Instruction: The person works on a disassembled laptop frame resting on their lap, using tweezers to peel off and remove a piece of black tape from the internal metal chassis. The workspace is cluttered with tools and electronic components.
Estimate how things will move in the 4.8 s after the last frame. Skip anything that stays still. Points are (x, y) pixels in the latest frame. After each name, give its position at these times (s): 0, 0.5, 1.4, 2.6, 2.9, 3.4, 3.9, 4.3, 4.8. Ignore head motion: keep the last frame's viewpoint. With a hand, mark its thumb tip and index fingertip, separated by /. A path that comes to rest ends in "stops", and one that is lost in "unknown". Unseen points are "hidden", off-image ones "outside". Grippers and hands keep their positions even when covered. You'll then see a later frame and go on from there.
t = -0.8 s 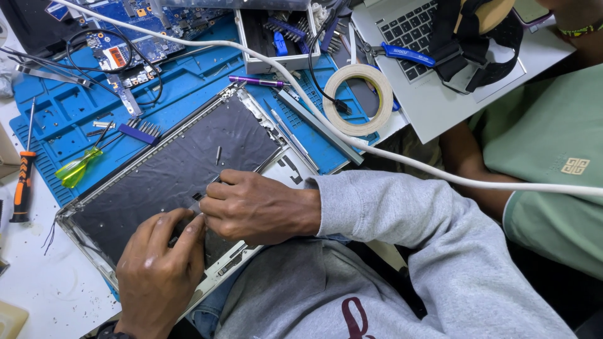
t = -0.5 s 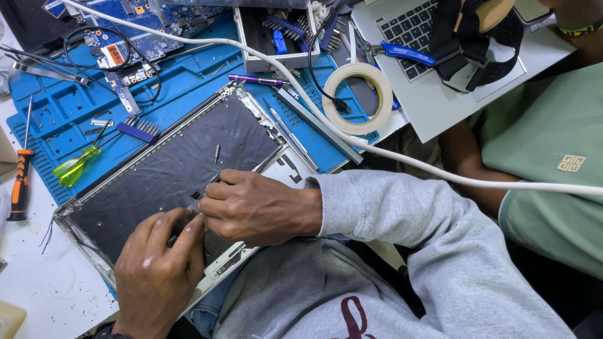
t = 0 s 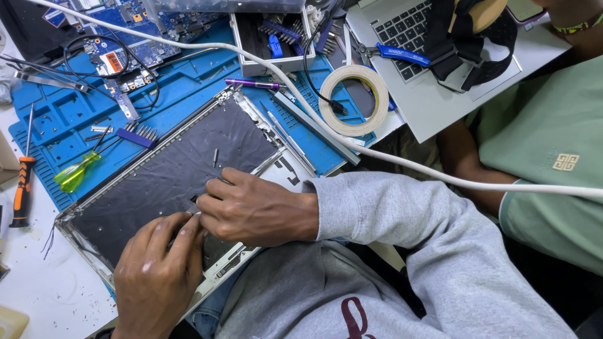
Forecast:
metal tweezers: hidden hidden hidden hidden hidden (218, 228) (240, 181) (229, 179) (219, 182)
left hand: (195, 228)/(197, 218) (194, 228)/(196, 220) (198, 229)/(197, 219) (197, 231)/(197, 220) (187, 233)/(191, 228) (180, 238)/(179, 236) (173, 235)/(175, 211) (167, 234)/(175, 214) (165, 236)/(172, 219)
right hand: (202, 216)/(226, 219) (206, 222)/(224, 224) (207, 216)/(222, 222) (203, 217)/(220, 222) (201, 220)/(219, 226) (211, 252)/(193, 229) (215, 215)/(202, 198) (204, 212)/(199, 199) (195, 212)/(192, 202)

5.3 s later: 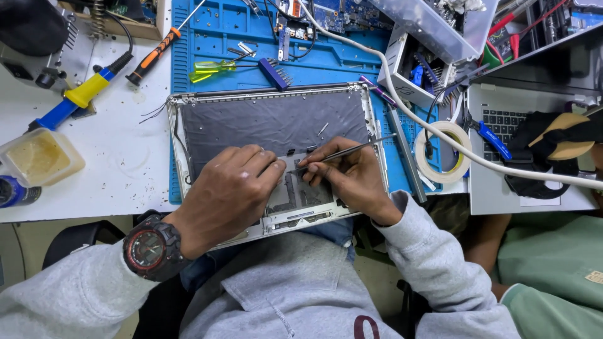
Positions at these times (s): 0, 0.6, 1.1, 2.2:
metal tweezers: (345, 153) (343, 162) stops
left hand: (272, 174)/(279, 165) (271, 180)/(277, 171) (278, 183)/(284, 165) (281, 190)/(283, 168)
right hand: (306, 165)/(310, 163) (305, 170)/(305, 163) (313, 170)/(311, 167) (311, 178)/(314, 170)

